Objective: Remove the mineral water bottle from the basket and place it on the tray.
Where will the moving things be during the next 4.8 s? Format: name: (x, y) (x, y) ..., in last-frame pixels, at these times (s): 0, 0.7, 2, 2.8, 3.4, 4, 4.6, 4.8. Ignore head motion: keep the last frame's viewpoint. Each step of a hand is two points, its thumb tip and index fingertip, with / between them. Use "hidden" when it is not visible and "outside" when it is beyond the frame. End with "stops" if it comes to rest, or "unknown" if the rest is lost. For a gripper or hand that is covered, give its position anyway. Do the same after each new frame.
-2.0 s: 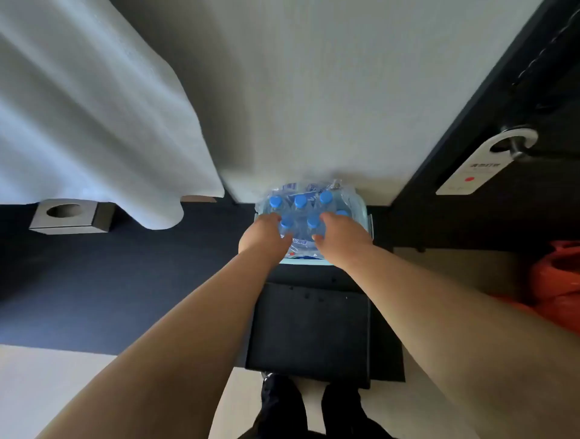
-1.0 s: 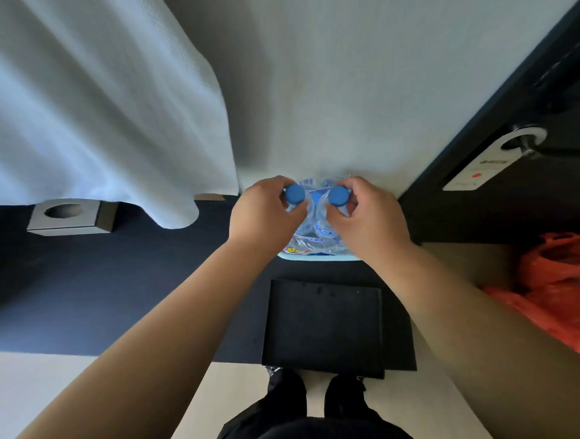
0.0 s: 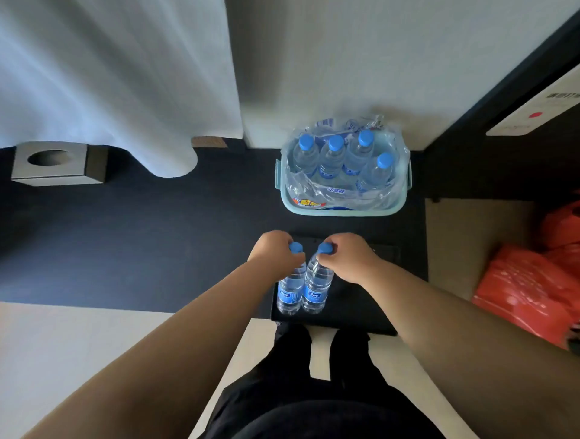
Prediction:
water bottle with blue cap: (291, 286) (287, 275) (297, 269) stops
water bottle with blue cap: (305, 158) (305, 158) hidden (324, 146) (364, 217) (346, 298) (334, 292) (333, 291)
water bottle with blue cap: (332, 159) (332, 159) hidden (357, 151) (402, 218) (371, 299) (358, 295) (357, 295)
left hand: (300, 256)/(291, 256) (291, 235)/(282, 240) (312, 147)/(306, 138) (332, 133)/(324, 127) (377, 175)/(360, 177) (353, 264)/(341, 266) (344, 247)/(328, 251) (338, 245)/(325, 249)
right hand: (319, 257)/(322, 254) (314, 237)/(323, 250) (327, 152)/(334, 137) (356, 136)/(365, 123) (401, 186)/(416, 177) (370, 275)/(375, 272) (355, 249)/(361, 251) (354, 247)/(363, 250)

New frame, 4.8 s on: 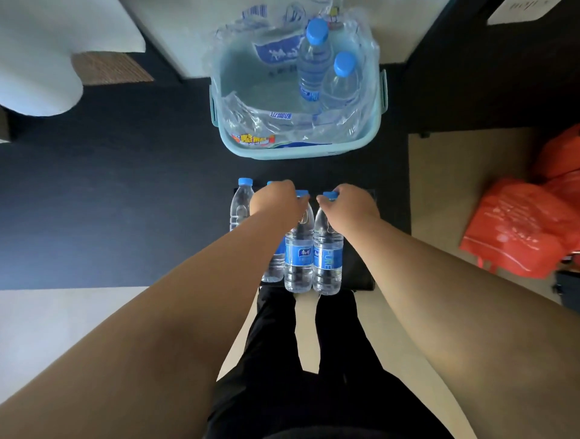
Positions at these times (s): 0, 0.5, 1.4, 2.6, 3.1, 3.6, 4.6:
water bottle with blue cap: (314, 63) (314, 63) (315, 65) (308, 11) (324, 190) (331, 249) (319, 246)
water bottle with blue cap: (339, 88) (339, 88) (335, 88) outside (384, 194) (377, 253) (365, 251)
left hand: (301, 193)/(287, 199) (294, 192)/(283, 195) (315, 39)/(316, 9) outside (348, 142)/(336, 136) (344, 213)/(336, 213) (326, 188)/(311, 200)
right hand: (320, 193)/(332, 197) (329, 194)/(343, 197) (333, 66)/(350, 49) outside (376, 147)/(400, 147) (371, 218)/(386, 223) (359, 196)/(371, 201)

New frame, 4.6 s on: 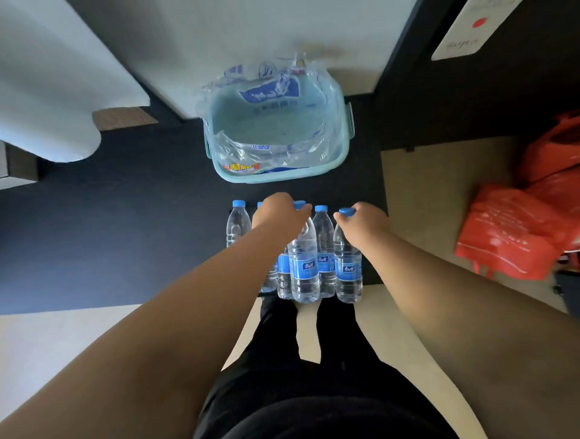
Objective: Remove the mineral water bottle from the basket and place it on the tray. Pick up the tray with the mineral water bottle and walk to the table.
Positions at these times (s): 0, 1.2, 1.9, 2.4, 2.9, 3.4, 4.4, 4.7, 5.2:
water bottle with blue cap: (237, 232) (237, 232) (237, 232) (237, 232) (232, 246) (202, 248) (85, 309) (107, 377) outside
water bottle with blue cap: (270, 276) (270, 276) (270, 276) (270, 276) (243, 252) (208, 257) outside outside outside
water bottle with blue cap: (285, 265) (285, 265) (285, 265) (285, 265) (288, 262) (271, 259) (203, 271) (207, 307) (162, 373)
water bottle with blue cap: (324, 255) (324, 255) (324, 255) (324, 255) (329, 260) (318, 256) (261, 245) (253, 264) (189, 317)
water bottle with blue cap: (304, 256) (305, 255) (305, 255) (305, 255) (308, 262) (293, 256) (226, 259) (224, 288) (165, 352)
water bottle with blue cap: (348, 259) (345, 254) (345, 254) (345, 254) (347, 260) (338, 254) (281, 234) (269, 250) (195, 299)
black rectangular tray: (295, 253) (295, 253) (295, 253) (295, 253) (298, 256) (281, 254) (220, 256) (220, 287) (177, 346)
left hand: (305, 205)/(293, 216) (235, 260)/(230, 263) (250, 271)/(240, 262) (256, 241)/(234, 255) (257, 241)/(234, 252) (235, 239)/(226, 257) (115, 264)/(145, 290) (115, 329)/(158, 337) (84, 429)/(135, 419)
right hand: (338, 211)/(350, 214) (360, 249)/(373, 243) (363, 251)/(363, 245) (339, 217)/(352, 253) (335, 221)/(368, 240) (322, 227)/(350, 239) (253, 208)/(288, 199) (234, 235)/(268, 214) (159, 296)/(190, 254)

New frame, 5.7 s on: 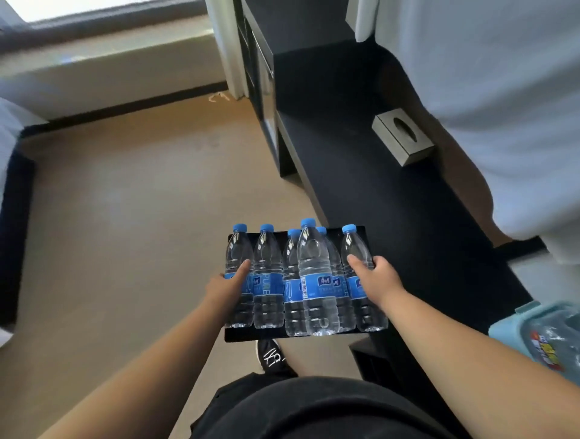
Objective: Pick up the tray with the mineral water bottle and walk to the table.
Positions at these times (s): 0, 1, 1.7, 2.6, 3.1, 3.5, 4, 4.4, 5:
water bottle with blue cap: (239, 276) (176, 199) (180, 140) (137, 69) (143, 40) (158, 4) outside outside outside
water bottle with blue cap: (268, 280) (201, 194) (202, 134) (156, 66) (160, 38) (174, 3) outside outside outside
water bottle with blue cap: (294, 286) (221, 190) (219, 128) (170, 62) (173, 32) outside outside outside outside
water bottle with blue cap: (340, 282) (253, 172) (245, 109) (190, 44) (192, 15) outside outside outside outside
water bottle with blue cap: (316, 281) (235, 176) (230, 112) (178, 45) (181, 16) outside outside outside outside
water bottle with blue cap: (361, 281) (266, 160) (255, 95) (195, 30) (196, 1) outside outside outside outside
black rectangular tray: (300, 283) (228, 187) (225, 127) (176, 63) (179, 35) (191, 1) outside outside outside
left hand: (249, 262)/(236, 280) (180, 176)/(178, 203) (182, 111)/(182, 145) (138, 43)/(138, 68) (145, 16)/(144, 40) outside/(159, 2) outside outside outside
right hand: (349, 255)/(369, 257) (255, 151)/(274, 158) (248, 94)/(265, 105) (204, 39)/(226, 54) (203, 13)/(221, 30) outside/(230, 1) outside outside outside/(271, 21)

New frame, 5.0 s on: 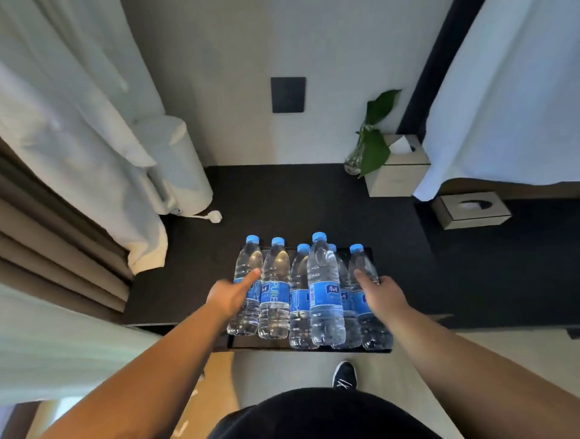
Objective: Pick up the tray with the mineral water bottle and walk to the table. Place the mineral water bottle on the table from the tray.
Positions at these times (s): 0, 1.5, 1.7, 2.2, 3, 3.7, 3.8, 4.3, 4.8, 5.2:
water bottle with blue cap: (247, 286) (232, 257) (232, 260) (232, 260) (232, 260) (231, 268) (229, 267) (225, 271) (222, 265) (215, 201)
water bottle with blue cap: (275, 291) (258, 265) (258, 265) (258, 265) (258, 265) (259, 270) (257, 270) (252, 264) (251, 259) (245, 187)
water bottle with blue cap: (300, 299) (280, 266) stops
water bottle with blue cap: (346, 299) (322, 268) (314, 261) stops
water bottle with blue cap: (324, 291) (298, 250) (288, 249) stops
water bottle with blue cap: (367, 299) (341, 264) (335, 258) stops
black rectangular tray: (308, 299) (289, 273) stops
left hand: (259, 270)/(250, 292) (242, 253)/(221, 264) (242, 253)/(221, 263) (240, 254)/(223, 265) (239, 217)/(227, 216) (240, 221)/(231, 227) (238, 220)/(228, 225) (233, 220)/(227, 226) (228, 215)/(215, 223) (224, 161)/(208, 164)
right hand: (357, 271)/(366, 289) (334, 247)/(351, 258) (332, 250)/(352, 258) (330, 241)/(343, 245) (276, 214)/(286, 206) (247, 225)/(260, 228) (247, 223)/(259, 227) (246, 215)/(259, 219) (238, 213)/(251, 218) (240, 154)/(246, 152)

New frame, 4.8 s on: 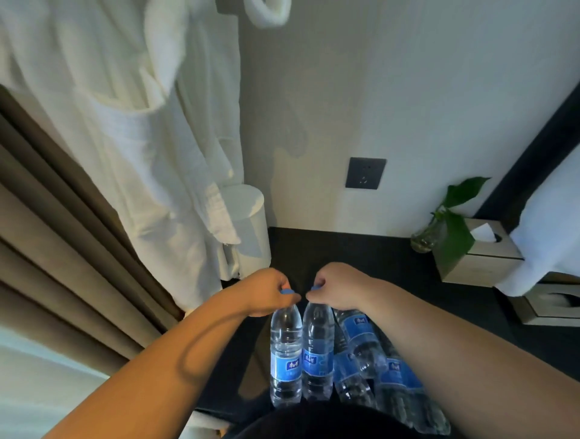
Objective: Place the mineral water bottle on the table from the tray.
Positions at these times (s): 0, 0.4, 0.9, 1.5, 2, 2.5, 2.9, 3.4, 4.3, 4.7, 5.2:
water bottle with blue cap: (286, 356) (288, 282) (305, 227) (305, 216) stops
water bottle with blue cap: (318, 351) (319, 269) (331, 229) (332, 224) stops
water bottle with blue cap: (349, 371) (349, 371) (349, 371) (349, 371) (349, 371) (349, 371) (349, 371) (334, 342) (345, 318) (326, 255) (308, 235)
water bottle with blue cap: (360, 335) (360, 335) (360, 335) (360, 335) (360, 335) (360, 335) (360, 335) (394, 256) (405, 252) (381, 214) (359, 209)
left hand: (298, 297)/(282, 303) (302, 241)/(285, 242) (314, 200)/(298, 200) (312, 199)/(300, 196) (308, 208)/(295, 200) (317, 254)/(305, 255) (324, 291)/(309, 297) (330, 291)/(320, 302) (337, 277)/(325, 281) (319, 224)/(306, 228) (309, 220)/(299, 218)
right hand: (308, 296)/(320, 301) (319, 235)/(325, 233) (334, 205)/(334, 201) (335, 203)/(334, 194) (338, 215)/(343, 200) (370, 249)/(380, 245) (386, 258)/(410, 249) (370, 261)/(390, 247) (362, 235)/(379, 241) (358, 209)/(373, 211) (358, 206)/(365, 209)

